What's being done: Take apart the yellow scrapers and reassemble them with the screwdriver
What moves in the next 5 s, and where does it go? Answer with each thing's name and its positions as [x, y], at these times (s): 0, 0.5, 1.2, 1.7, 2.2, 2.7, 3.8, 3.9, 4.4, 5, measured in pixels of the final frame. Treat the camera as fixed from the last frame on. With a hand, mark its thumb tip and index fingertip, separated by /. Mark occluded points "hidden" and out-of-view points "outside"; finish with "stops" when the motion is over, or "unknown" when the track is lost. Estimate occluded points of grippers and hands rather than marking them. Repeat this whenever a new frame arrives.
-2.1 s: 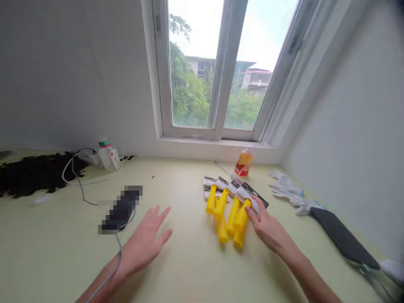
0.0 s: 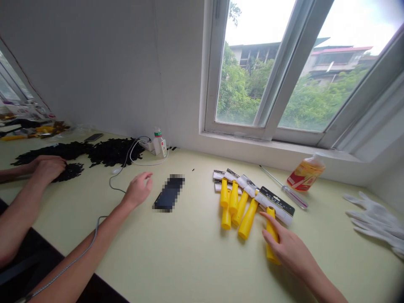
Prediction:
yellow scraper: [271, 231] [273, 232] [274, 234] [262, 221] [266, 217] [249, 216] [236, 201] [234, 203] [238, 206] [242, 204]
black and white packaging card: [275, 205] [276, 206] [277, 206] [265, 197] [265, 190] [259, 185] [237, 174] [236, 175] [243, 177] [239, 175]
black smartphone: [169, 194] [171, 193] [175, 179] stops
left hand: [149, 178]/[153, 173] [168, 196]/[167, 180] [172, 191]/[170, 170] [256, 203]/[257, 197] [267, 194]/[264, 197] [258, 184]/[254, 191] [235, 176]/[234, 180] [236, 176]/[232, 179] [243, 181]/[238, 182] [237, 174]/[239, 176]
right hand: [265, 228]/[261, 214] [265, 228]/[261, 214] [267, 232]/[261, 214] [256, 227]/[250, 211] [261, 220]/[262, 212] [288, 213]/[291, 213] [250, 199]/[248, 198] [236, 210]/[235, 214] [238, 208]/[237, 220] [243, 208]/[241, 217]

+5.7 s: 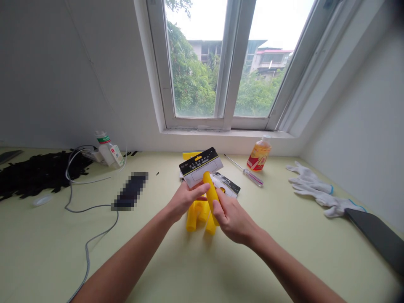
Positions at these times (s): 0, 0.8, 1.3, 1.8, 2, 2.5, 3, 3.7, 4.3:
yellow scraper: [210, 189] [213, 179] [221, 178] [236, 179] [262, 164] [252, 175] [244, 178] [245, 176] [227, 193]
black and white packaging card: [201, 166] [213, 171] [228, 197] [236, 214] [236, 232] [150, 225] stops
bunch of packaged yellow scrapers: [201, 209] [201, 209] [201, 209] [201, 209] [201, 209] [201, 209] [204, 193] [209, 176] [204, 177]
left hand: [209, 184]/[211, 177] [210, 186]/[207, 177] [222, 202]/[221, 188] [226, 217]/[229, 213] [224, 235]/[229, 233] [143, 227]/[140, 200] [218, 229]/[216, 205] [230, 196]/[231, 189] [230, 194]/[233, 192]
right hand: [211, 201]/[208, 203] [212, 194]/[208, 193] [240, 178]/[230, 179] [236, 178]/[231, 180] [265, 158]/[257, 160] [251, 164]/[248, 169] [241, 169]/[240, 173] [241, 168]/[241, 171] [220, 184]/[226, 189]

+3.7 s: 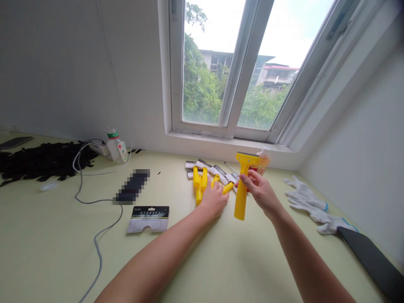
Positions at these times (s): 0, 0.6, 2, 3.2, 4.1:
yellow scraper: [243, 183] [224, 198] [201, 238] stops
screwdriver with clear purple handle: [232, 170] [232, 170] [244, 193] [233, 199] [234, 198]
left hand: [227, 202]/[228, 195] [227, 199]/[231, 197] [197, 248]/[212, 238] stops
right hand: [240, 176]/[240, 178] [219, 188]/[224, 194] [259, 173]/[253, 170] [232, 180]/[242, 185] [234, 176]/[241, 173]

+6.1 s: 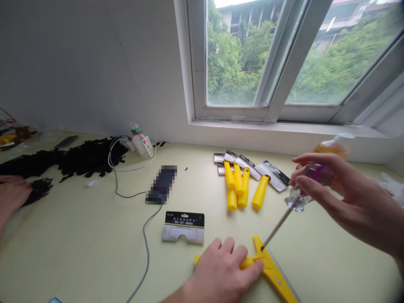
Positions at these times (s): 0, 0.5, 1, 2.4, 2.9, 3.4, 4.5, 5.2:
yellow scraper: [246, 263] [244, 261] [243, 274] [237, 257] [238, 250] [239, 247] [238, 252] [238, 253]
screwdriver with clear purple handle: hidden [309, 232] [324, 241] [321, 247] [323, 250] [326, 233] [330, 249] [325, 250]
left hand: [252, 277]/[261, 265] [243, 276]/[257, 262] [242, 284]/[260, 272] [239, 268]/[254, 261] [245, 260]/[256, 252] [241, 271]/[254, 261] [241, 266]/[253, 257] [242, 266]/[254, 257]

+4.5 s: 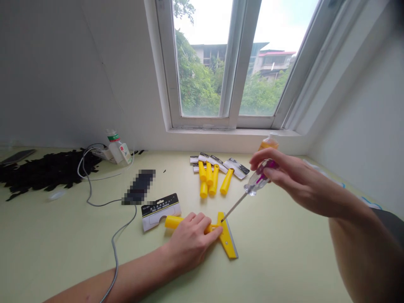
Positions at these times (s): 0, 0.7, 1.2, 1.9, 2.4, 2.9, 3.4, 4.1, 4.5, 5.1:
screwdriver with clear purple handle: [250, 189] [247, 190] [243, 192] [251, 196] [257, 181] [256, 184] [258, 183] [256, 185] [253, 192] [255, 218]
right hand: [259, 169]/[251, 166] [260, 172]/[251, 163] [250, 178]/[245, 161] [255, 173]/[259, 167] [254, 161]/[260, 157] [252, 163]/[259, 159] [254, 162]/[259, 159] [252, 162]/[260, 159] [250, 168]/[257, 164] [262, 202]/[257, 189]

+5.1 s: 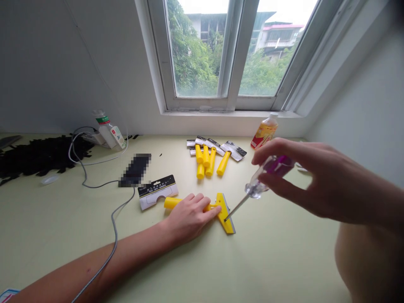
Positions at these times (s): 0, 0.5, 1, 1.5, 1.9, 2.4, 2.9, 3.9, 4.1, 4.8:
screwdriver with clear purple handle: [252, 192] [251, 179] [252, 186] [251, 190] [249, 192] [241, 189] [244, 189] [242, 192] [241, 193] [241, 189]
right hand: [260, 177]/[255, 164] [260, 160]/[254, 152] [261, 154]/[254, 144] [266, 170]/[254, 154] [273, 172]/[253, 155] [266, 167]/[247, 149] [262, 167]/[248, 151] [257, 177]/[242, 150] [251, 177]/[238, 149] [254, 175]/[244, 146]

